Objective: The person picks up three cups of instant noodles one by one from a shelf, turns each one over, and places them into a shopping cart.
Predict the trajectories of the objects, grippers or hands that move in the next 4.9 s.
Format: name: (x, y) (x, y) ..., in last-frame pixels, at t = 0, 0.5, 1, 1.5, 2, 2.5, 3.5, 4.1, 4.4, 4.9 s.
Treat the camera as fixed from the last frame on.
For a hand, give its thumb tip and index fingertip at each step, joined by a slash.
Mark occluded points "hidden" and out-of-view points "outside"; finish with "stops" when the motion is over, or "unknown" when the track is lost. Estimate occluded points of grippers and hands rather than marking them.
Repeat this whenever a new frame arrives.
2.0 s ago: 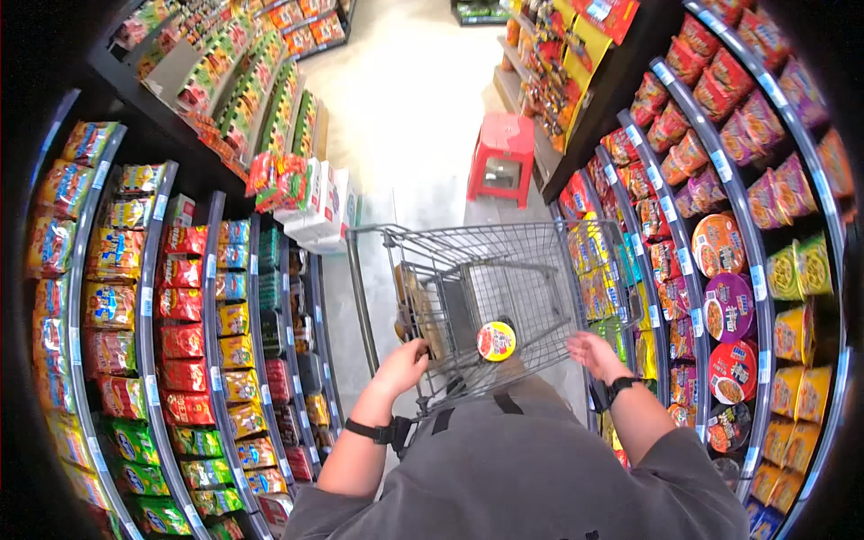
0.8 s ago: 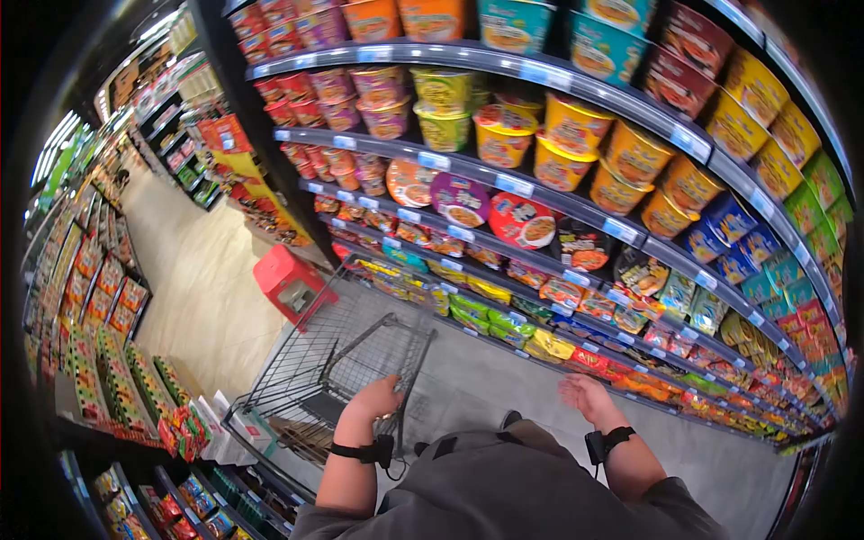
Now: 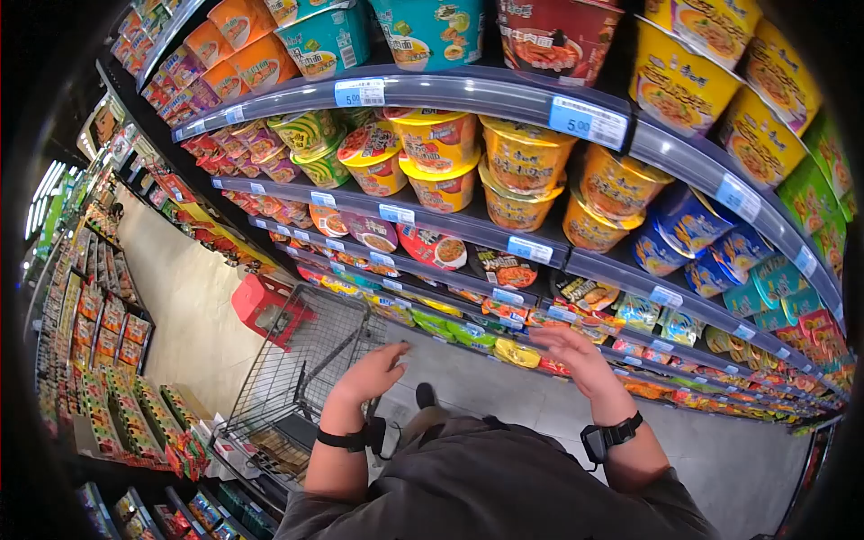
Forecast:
yellow-lidded tomato beef noodle cup: (435, 138) (435, 138) (430, 149) (411, 150) (404, 284) (378, 367) (243, 463) (277, 442) (306, 428) (327, 425)
left hand: (404, 368)/(407, 348) (378, 196)/(384, 163) (391, 157)/(399, 131) (368, 191)/(364, 142) (367, 354)/(349, 297) (349, 424)/(329, 377) (244, 492)/(235, 469) (272, 461)/(270, 450) (302, 445)/(303, 441) (327, 436)/(330, 439)
right hand: (553, 347)/(539, 330) (475, 241)/(459, 198) (444, 192)/(441, 150) (450, 219)/(433, 179) (502, 343)/(470, 288) (469, 400)/(435, 353) (261, 468)/(253, 446) (281, 433)/(286, 424) (305, 415)/(310, 414) (321, 414)/(328, 413)

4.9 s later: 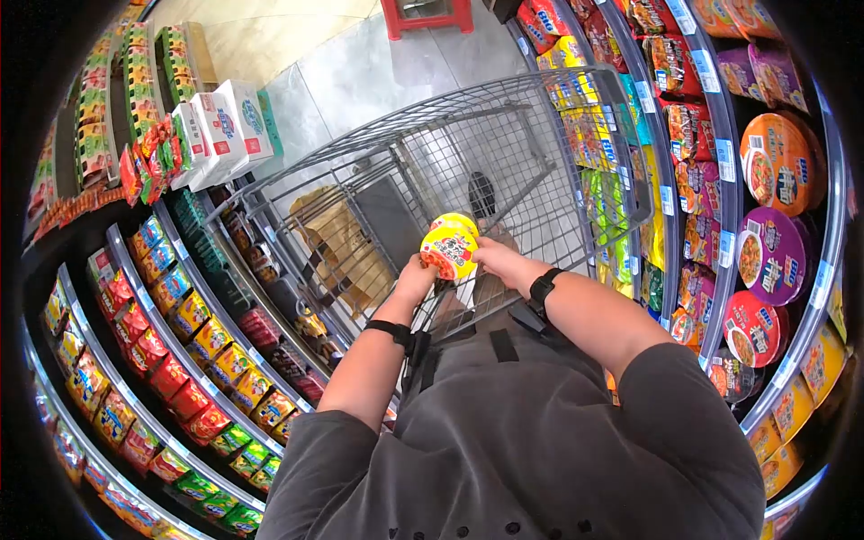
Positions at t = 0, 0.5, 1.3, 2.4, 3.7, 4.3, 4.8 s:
golden braised beef noodle cup: (776, 469) (776, 469) (776, 469) (776, 469) (770, 474) (762, 491) (696, 504)
left hand: (435, 266)/(425, 259) (426, 276)/(418, 258) (380, 363)/(383, 339) (653, 429)/(665, 417) (780, 465)/(794, 458) (751, 489)/(777, 482) (666, 513)/(697, 510)
right hand: (467, 258)/(463, 243) (478, 256)/(474, 243) (577, 393)/(574, 371) (646, 474)/(652, 461) (736, 503)/(756, 495) (716, 520)/(735, 511) (665, 522)/(689, 502)

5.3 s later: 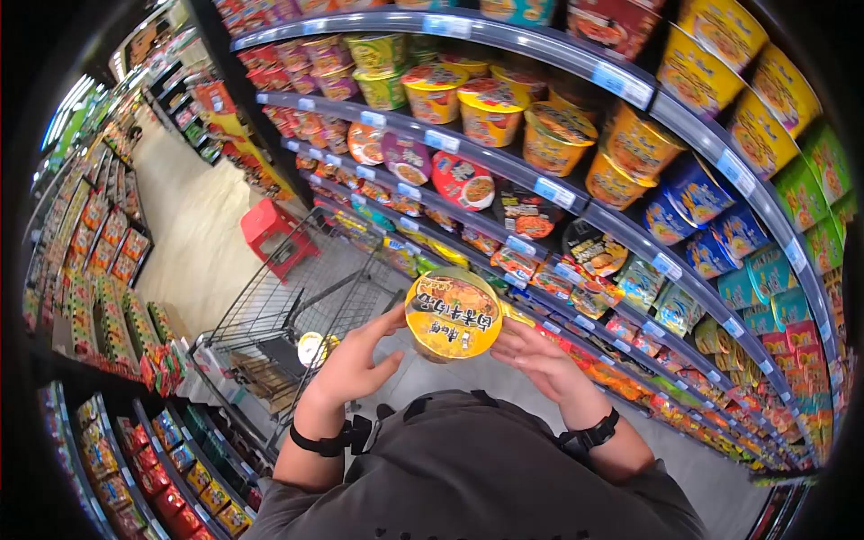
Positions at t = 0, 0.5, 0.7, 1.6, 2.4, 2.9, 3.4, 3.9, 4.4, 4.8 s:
golden braised beef noodle cup: (454, 315) (285, 359) (252, 372) (269, 353) (299, 351) stops
left hand: (400, 355)/(405, 303) (263, 395)/(256, 356) (239, 405)/(231, 368) (256, 370)/(261, 361) (292, 364)/(296, 367) (260, 369)/(261, 362) (247, 393)/(249, 384) (272, 354)/(276, 343) (396, 288)/(404, 276) (466, 260)/(475, 242)
right hand: (518, 359)/(499, 317) (325, 378)/(321, 348) (274, 387)/(276, 364) (274, 339)/(281, 339) (298, 332)/(304, 334) (290, 313)/(295, 315) (329, 338)/(329, 336) (397, 342)/(393, 336) (555, 340)/(545, 329) (597, 318)/(586, 304)

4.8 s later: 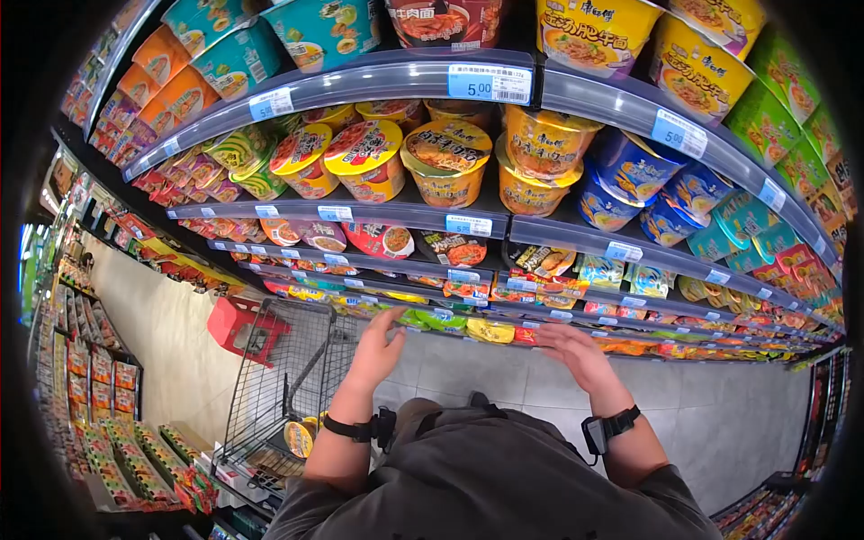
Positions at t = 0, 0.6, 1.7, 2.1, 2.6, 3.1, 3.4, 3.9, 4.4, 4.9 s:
golden braised beef noodle cup: (447, 161) (447, 161) (440, 252) (398, 345) (287, 426) (236, 468) (235, 452) (266, 417) (298, 410) (301, 411)
left hand: (401, 332)/(404, 309) (402, 214)/(398, 171) (385, 310)/(380, 257) (359, 395)/(352, 351) (271, 473)/(254, 443) (237, 503)/(216, 482) (232, 485)/(217, 467) (259, 436)/(261, 430) (294, 420)/(298, 423) (295, 423)/(300, 423)
right hand: (559, 342)/(544, 327) (495, 237)/(482, 193) (510, 313)/(484, 288) (471, 373)/(441, 335) (322, 446)/(306, 418) (242, 480)/(237, 458) (233, 461)/(235, 441) (257, 407)/(263, 402) (283, 399)/(293, 398) (295, 402)/(303, 400)

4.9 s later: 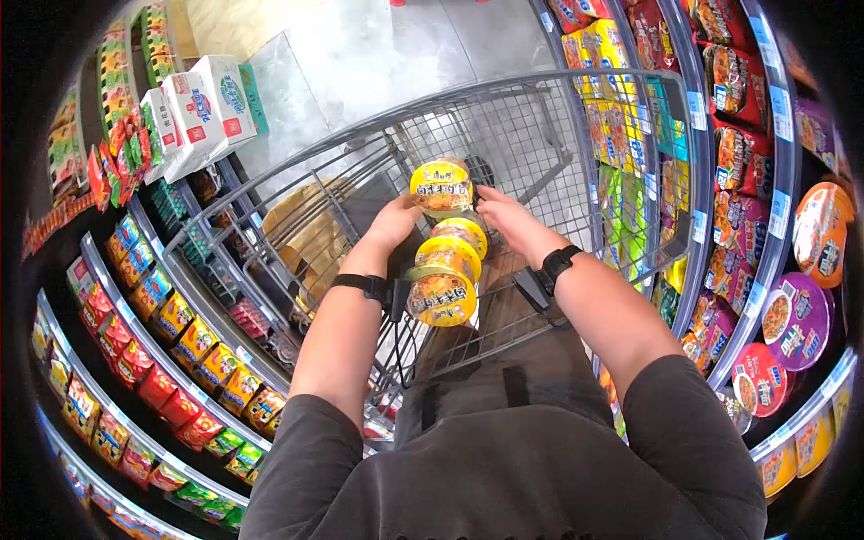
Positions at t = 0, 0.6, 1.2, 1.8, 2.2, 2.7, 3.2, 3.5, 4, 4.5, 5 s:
yellow-lidded tomato beef noodle cup: (794, 441) (794, 441) (794, 441) (794, 441) (794, 441) (794, 441) (794, 441) (780, 451) (768, 479) (691, 494) (649, 510)
left hand: (422, 208)/(419, 199) (327, 358)/(323, 324) (309, 440)/(303, 420) (517, 492)/(536, 475) (643, 475)/(659, 461) (668, 475)/(684, 463) (761, 490)/(780, 487) (771, 484)/(795, 471) (750, 507)/(776, 502) (665, 524)/(691, 517) outside/(640, 537)
right hand: (475, 207)/(471, 189) (533, 297)/(520, 268) (558, 432)/(554, 407) (614, 463)/(617, 450) (623, 470)/(629, 459) (653, 480)/(661, 467) (723, 508)/(740, 498) (746, 496)/(770, 483) (725, 524)/(752, 505) (664, 521)/(692, 502) (632, 530)/(659, 511)

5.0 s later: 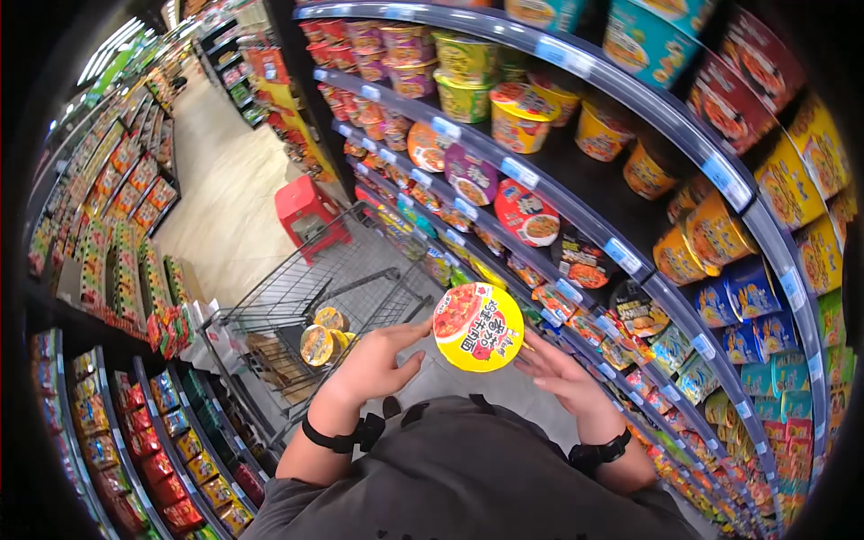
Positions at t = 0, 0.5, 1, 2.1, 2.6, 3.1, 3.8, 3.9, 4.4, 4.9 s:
yellow-lidded tomato beef noodle cup: (478, 328) (267, 348) (234, 351) (310, 317) stops
left hand: (418, 358)/(434, 319) (240, 387)/(239, 355) (219, 387)/(214, 361) (301, 326)/(303, 331) (305, 327)/(305, 329) (260, 342)/(260, 334) (246, 374)/(248, 364) (250, 370)/(252, 357) (318, 345)/(323, 330) (451, 339)/(458, 324)

